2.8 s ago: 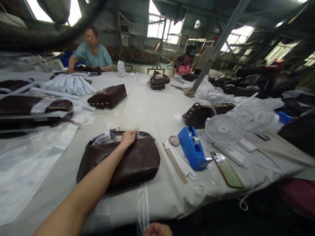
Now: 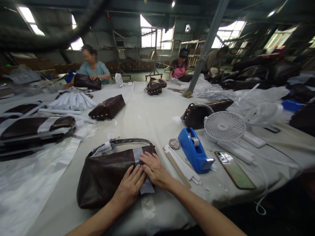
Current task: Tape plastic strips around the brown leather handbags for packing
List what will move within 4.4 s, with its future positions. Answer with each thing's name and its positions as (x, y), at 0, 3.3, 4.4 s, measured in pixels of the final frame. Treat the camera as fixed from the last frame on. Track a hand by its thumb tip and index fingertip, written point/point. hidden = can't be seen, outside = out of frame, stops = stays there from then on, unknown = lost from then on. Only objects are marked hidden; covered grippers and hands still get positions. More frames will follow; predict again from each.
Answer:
translucent plastic strip: (139, 158) (140, 167) (140, 166)
right hand: (146, 166)/(139, 159) (123, 190)/(123, 192) (141, 180)/(137, 185)

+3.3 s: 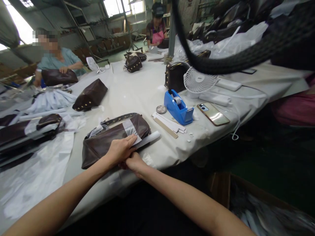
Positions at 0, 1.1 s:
right hand: (120, 151)/(121, 153) (135, 142)/(133, 147)

